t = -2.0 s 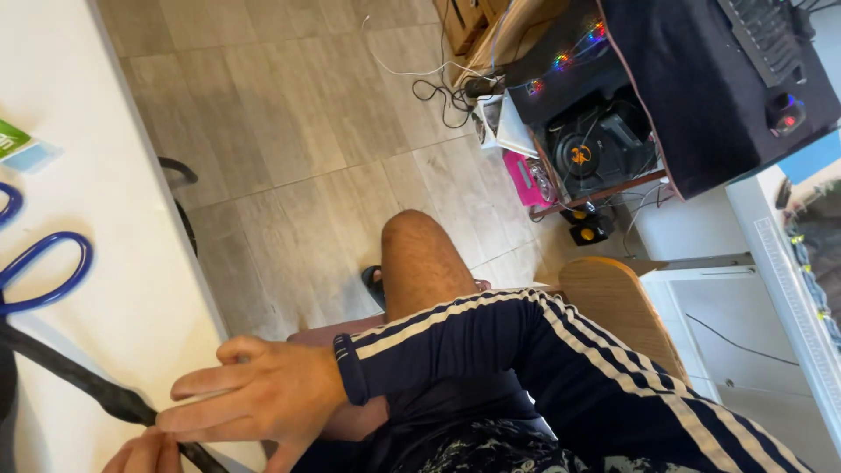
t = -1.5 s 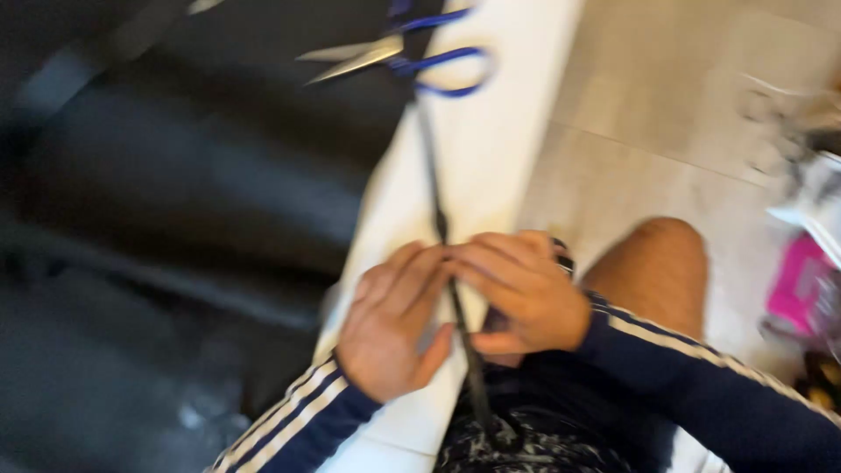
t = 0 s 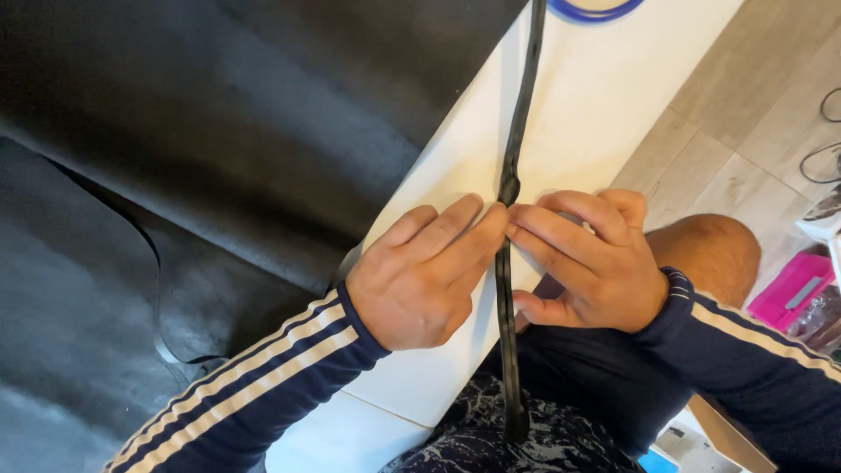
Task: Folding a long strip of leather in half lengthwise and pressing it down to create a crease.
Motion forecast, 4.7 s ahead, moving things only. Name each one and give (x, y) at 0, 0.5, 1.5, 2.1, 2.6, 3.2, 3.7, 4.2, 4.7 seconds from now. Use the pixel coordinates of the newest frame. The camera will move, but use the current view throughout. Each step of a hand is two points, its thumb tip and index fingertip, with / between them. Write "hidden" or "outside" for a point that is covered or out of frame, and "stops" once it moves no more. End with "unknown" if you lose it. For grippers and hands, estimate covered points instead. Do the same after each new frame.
long folded black leather strip: (509, 191) (500, 188) (511, 185) (503, 177) (506, 177) (504, 178) (494, 168) (502, 176) (507, 176)
left hand: (471, 262)/(504, 224) (470, 258)/(498, 221) (473, 251)/(504, 216) (483, 261)/(501, 205) (480, 249)/(500, 204) (472, 237)/(499, 205) (475, 241)/(494, 192) (472, 244)/(501, 202) (453, 245)/(499, 191)
right hand: (512, 300)/(512, 226) (512, 301)/(503, 227) (512, 309)/(516, 216) (511, 300)/(510, 210) (513, 303)/(515, 204) (518, 305)/(516, 206) (512, 290)/(507, 197) (514, 296)/(511, 200) (521, 295)/(515, 196)

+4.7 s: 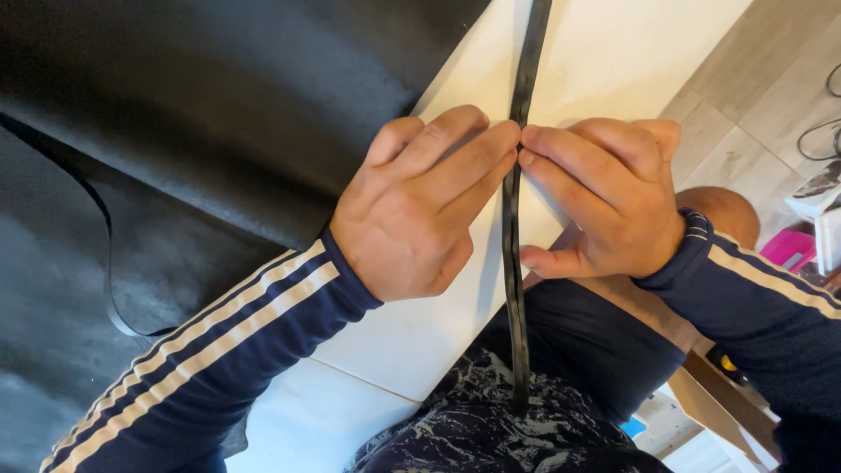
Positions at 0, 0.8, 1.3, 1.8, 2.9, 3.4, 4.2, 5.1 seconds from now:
long folded black leather strip: (518, 134) (523, 134) (519, 165) (525, 121) (518, 158) (520, 148) (530, 149) (524, 157)
left hand: (454, 211)/(509, 150) (462, 199)/(519, 144) (479, 183)/(523, 133) (493, 197)/(525, 136) (466, 197)/(525, 120) (478, 190)/(524, 119) (478, 194)/(527, 145) (467, 194)/(521, 134)
right hand: (526, 266)/(524, 159) (530, 248)/(527, 154) (535, 247)/(527, 153) (532, 245)/(530, 149) (523, 233)/(529, 133) (524, 230)/(530, 129) (541, 233)/(543, 141) (534, 235)/(536, 121)

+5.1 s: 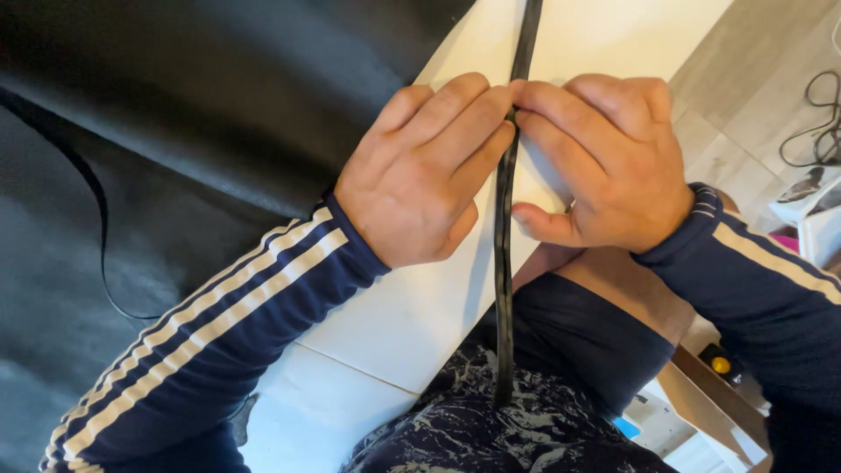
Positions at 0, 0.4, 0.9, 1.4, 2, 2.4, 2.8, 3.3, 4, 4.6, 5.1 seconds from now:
long folded black leather strip: (510, 145) (509, 148) (511, 147) (516, 141) (515, 155) (533, 143) (540, 143) (533, 141) (519, 139) (527, 158) (517, 166)
left hand: (459, 180)/(506, 123) (464, 171)/(505, 125) (476, 167)/(508, 130) (472, 162)/(513, 124) (473, 168)/(517, 121) (511, 179)/(532, 121) (529, 184)/(541, 114) (543, 201)/(531, 112) (498, 180)/(514, 117) (485, 191)/(517, 137) (465, 191)/(508, 146)
right hand: (519, 215)/(521, 114) (519, 219)/(524, 120) (521, 213)/(525, 113) (538, 192)/(530, 134) (542, 193)/(523, 129) (558, 190)/(539, 127) (561, 189)/(556, 102) (558, 183)/(550, 105) (546, 173)/(529, 125) (544, 198)/(539, 139) (536, 203)/(525, 156)

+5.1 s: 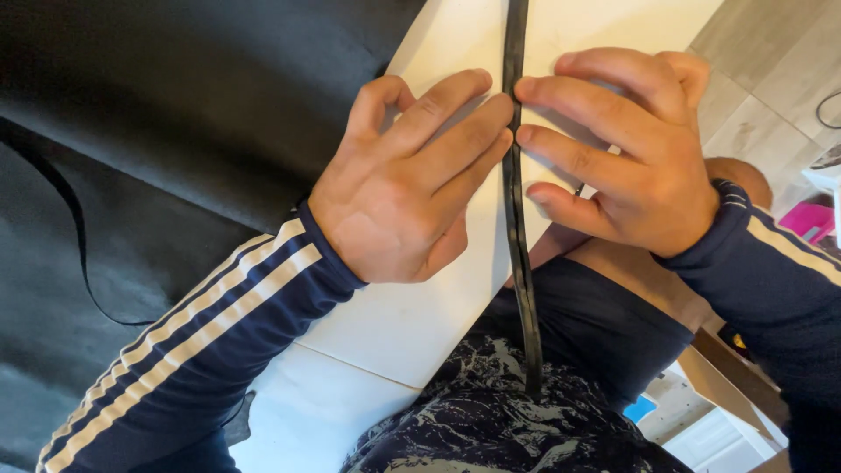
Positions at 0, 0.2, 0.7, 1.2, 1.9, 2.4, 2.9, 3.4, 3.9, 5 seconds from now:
long folded black leather strip: (513, 151) (508, 161) (507, 159) (510, 167) (517, 163) (518, 162) (516, 148) (522, 149) (519, 163) (527, 167)
left hand: (455, 182)/(501, 129) (447, 182)/(498, 132) (449, 175)/(486, 149) (451, 181)/(503, 142) (468, 197)/(490, 154) (449, 203)/(497, 175) (496, 218)/(498, 148) (464, 194)/(505, 148) (444, 200)/(508, 141) (501, 215)/(517, 152)
right hand: (534, 194)/(522, 138) (522, 192)/(522, 138) (530, 194)/(518, 141) (552, 205)/(519, 157) (550, 195)/(547, 163) (543, 211)/(538, 152) (546, 208)/(546, 145) (554, 207)/(541, 153) (556, 214)/(532, 155) (550, 221)/(543, 145)

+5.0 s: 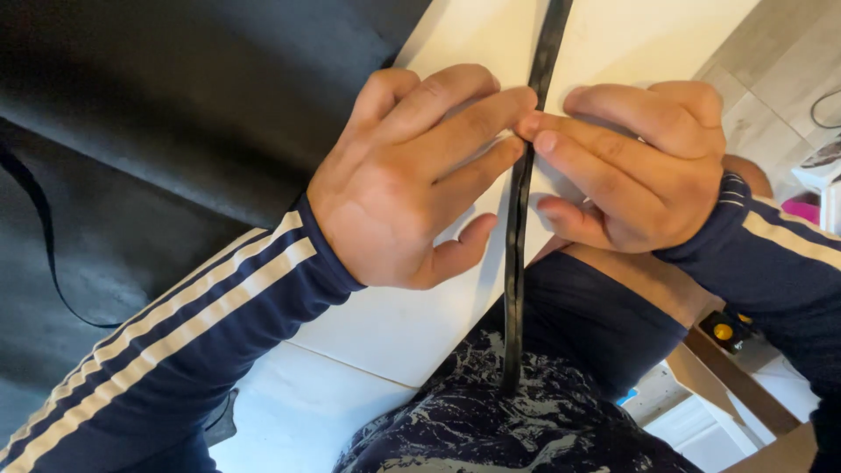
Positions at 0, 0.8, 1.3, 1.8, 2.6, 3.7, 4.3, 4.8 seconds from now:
long folded black leather strip: (526, 158) (527, 135) (522, 119) (511, 104) (502, 115) (495, 142) (495, 138) (491, 131)
left hand: (500, 207)/(516, 142) (483, 187)/(505, 148) (474, 178)/(510, 158) (474, 142)/(494, 126) (465, 172)/(477, 167) (465, 188)/(475, 182) (460, 186)/(483, 171) (450, 193)/(485, 169)
right hand: (548, 214)/(541, 136) (551, 189)/(538, 147) (535, 166)/(531, 160) (507, 114)/(518, 109) (505, 194)/(509, 185) (510, 216)/(505, 181) (510, 227)/(501, 177) (507, 222)/(499, 167)

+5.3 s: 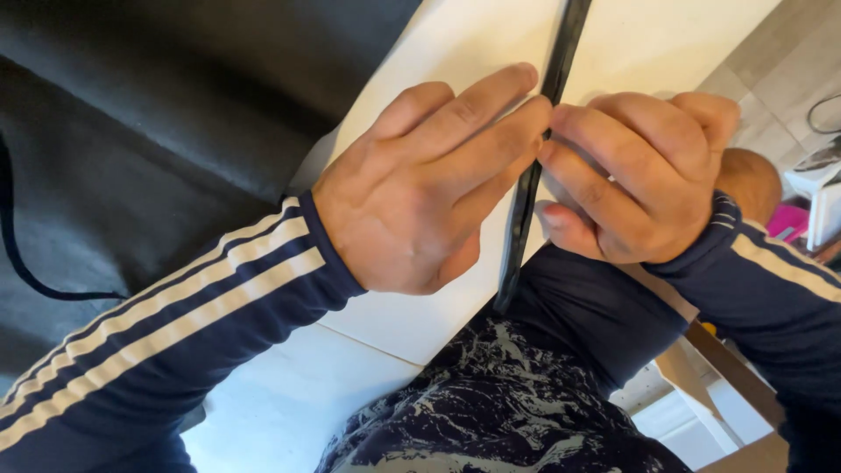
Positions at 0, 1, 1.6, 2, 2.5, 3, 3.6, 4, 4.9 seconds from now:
long folded black leather strip: (551, 95) (563, 83) (570, 69) (573, 62) (580, 29) (590, 26) (614, 64) (601, 47) outside
left hand: (472, 181)/(528, 144) (493, 218)/(553, 125) (502, 214)/(563, 120) (489, 229)/(556, 137) (515, 218)/(557, 132) (516, 216)/(562, 127) (568, 138)/(570, 106) (536, 168)/(538, 154) (619, 163)/(602, 203)
right hand: (554, 217)/(547, 145) (556, 238)/(559, 136) (551, 247)/(564, 123) (548, 257)/(576, 118) (566, 201)/(575, 73) outside (687, 144)/(676, 148) (541, 240)/(518, 235) (554, 284)/(539, 313)

